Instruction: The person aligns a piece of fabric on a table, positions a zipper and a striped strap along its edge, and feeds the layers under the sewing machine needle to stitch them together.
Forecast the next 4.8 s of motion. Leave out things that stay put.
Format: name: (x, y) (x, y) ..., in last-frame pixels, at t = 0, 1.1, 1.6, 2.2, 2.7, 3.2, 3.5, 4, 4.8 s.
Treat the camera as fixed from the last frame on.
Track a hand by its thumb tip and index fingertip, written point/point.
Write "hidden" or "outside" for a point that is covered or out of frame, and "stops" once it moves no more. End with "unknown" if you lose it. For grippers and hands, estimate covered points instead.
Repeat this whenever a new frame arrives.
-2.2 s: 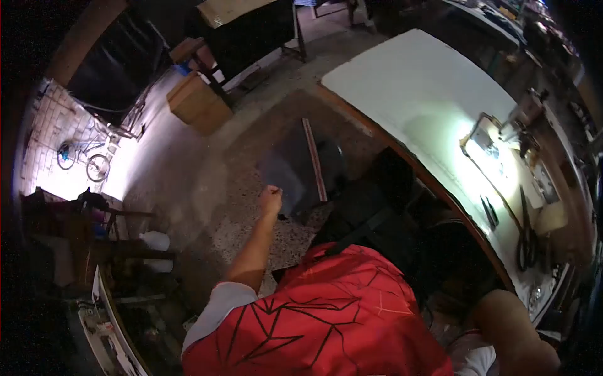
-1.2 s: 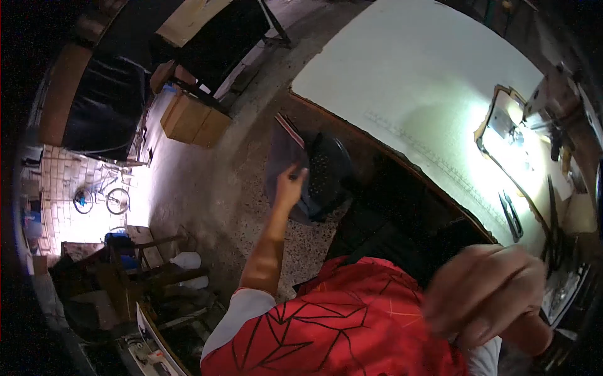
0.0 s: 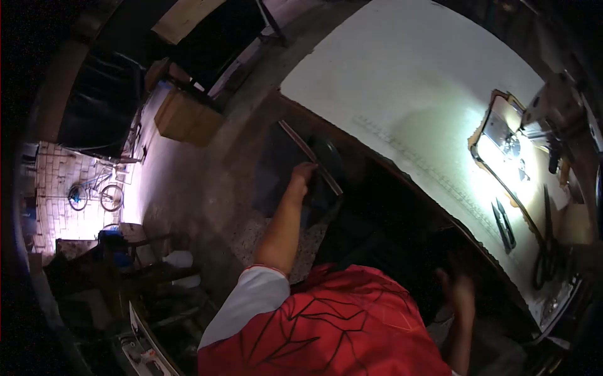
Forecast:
gray fabric panel with striped trim: (287, 171) (315, 191) (315, 191) (298, 181) (286, 174) (289, 170) (233, 176) outside (427, 91)

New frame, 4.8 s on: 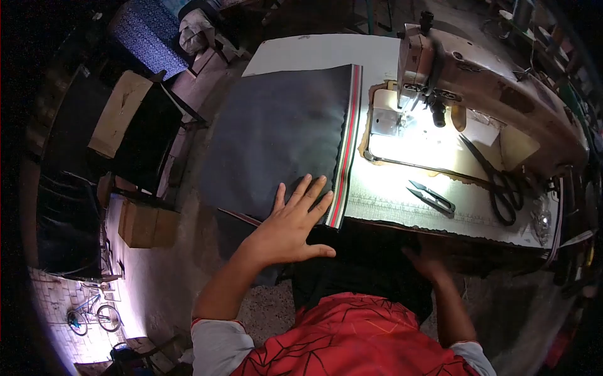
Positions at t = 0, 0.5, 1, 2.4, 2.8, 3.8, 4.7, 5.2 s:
gray fabric panel with striped trim: (281, 141) (281, 141) (277, 125) (296, 111) (316, 103) (301, 113) (315, 126) (298, 125)
left hand: (333, 242)/(329, 194) (318, 192)/(301, 154) (367, 112)/(360, 84) (372, 69)/(362, 43) (370, 143)/(365, 107) (353, 160)/(351, 125) (356, 79)/(357, 65) (360, 92)/(358, 67)
right hand: (401, 249)/(414, 227) (324, 237)/(319, 193) (313, 193)/(332, 148) (308, 207)/(331, 156) (312, 216)/(333, 166) (330, 243)/(335, 190) (334, 244)/(335, 194) (405, 175)/(414, 135)

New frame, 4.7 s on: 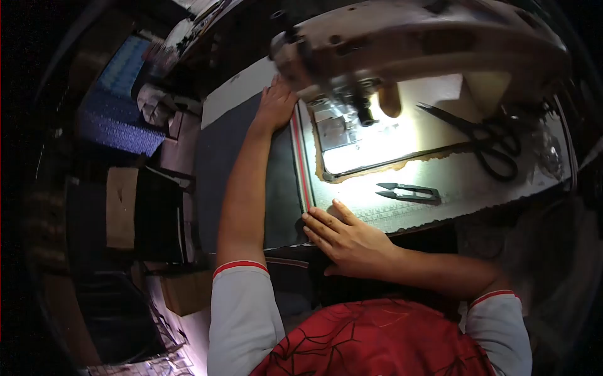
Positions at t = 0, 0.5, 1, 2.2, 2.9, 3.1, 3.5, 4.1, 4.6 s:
gray fabric panel with striped trim: (259, 179) (255, 173) (264, 198) (283, 203) (287, 210) (286, 212) (291, 209) (285, 209) (284, 206)
left hand: (295, 96)/(291, 80) (299, 111)/(287, 87) (327, 152)/(314, 122) (316, 133)/(311, 112) (334, 145)/(328, 118) (339, 155)/(333, 124) (352, 165)/(340, 133) (354, 168)/(340, 135) (348, 167)/(338, 134)
right hand: (327, 272)/(308, 228) (367, 182)/(363, 133) (372, 143)/(366, 94) (562, 125)/(565, 126) (568, 113)/(573, 110) (556, 138)/(559, 120) (430, 223)/(422, 197) (369, 143)/(356, 112) (364, 143)/(352, 114)

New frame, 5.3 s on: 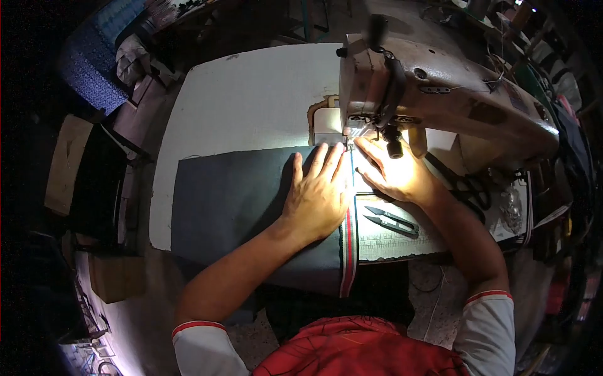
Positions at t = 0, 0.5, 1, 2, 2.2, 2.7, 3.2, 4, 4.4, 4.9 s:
left hand: (345, 187)/(341, 154) (344, 187)/(343, 154) (343, 187)/(342, 153) (345, 186)/(342, 153) (344, 189)/(343, 153) (394, 26)/(365, 17) (378, 16)/(363, 14) (400, 11)/(368, 20) (398, 27)/(359, 39) (404, 22)/(360, 16)

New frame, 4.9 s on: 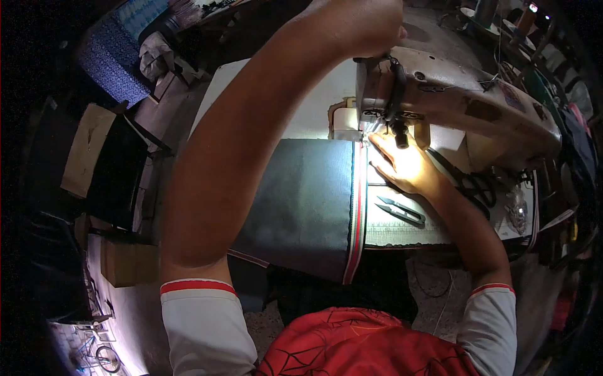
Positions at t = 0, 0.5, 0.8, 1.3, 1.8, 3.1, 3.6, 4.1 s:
left hand: (406, 34)/(372, 29) (360, 188)/(360, 158) (359, 189)/(359, 157) (360, 191)/(360, 154) (360, 191)/(362, 152) (358, 185)/(359, 144) unknown
right hand: (376, 162)/(374, 134) (376, 163)/(373, 135) (375, 161)/(372, 130) (376, 160)/(371, 131) (376, 162)/(374, 132) (414, 233)/(428, 204) (511, 196)/(515, 180) (539, 192)/(543, 170)

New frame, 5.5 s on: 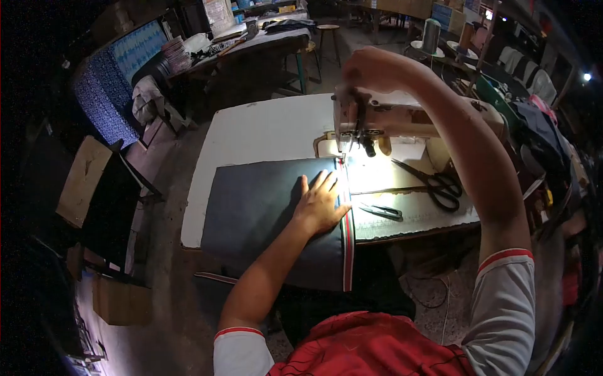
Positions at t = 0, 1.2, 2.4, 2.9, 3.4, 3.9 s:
gray fabric panel with striped trim: (275, 221) (282, 213) (291, 207) (285, 205) stops
left hand: (349, 206)/(339, 179) (344, 180)/(335, 172) (346, 199)/(343, 184) (347, 201)/(342, 175) (346, 195)/(343, 172) (349, 192)/(343, 170)
right hand: (342, 84)/(358, 83) (392, 224)/(394, 213) (385, 214)/(389, 205) (356, 185)/(355, 154) (364, 186)/(364, 152) (433, 215)/(438, 177)

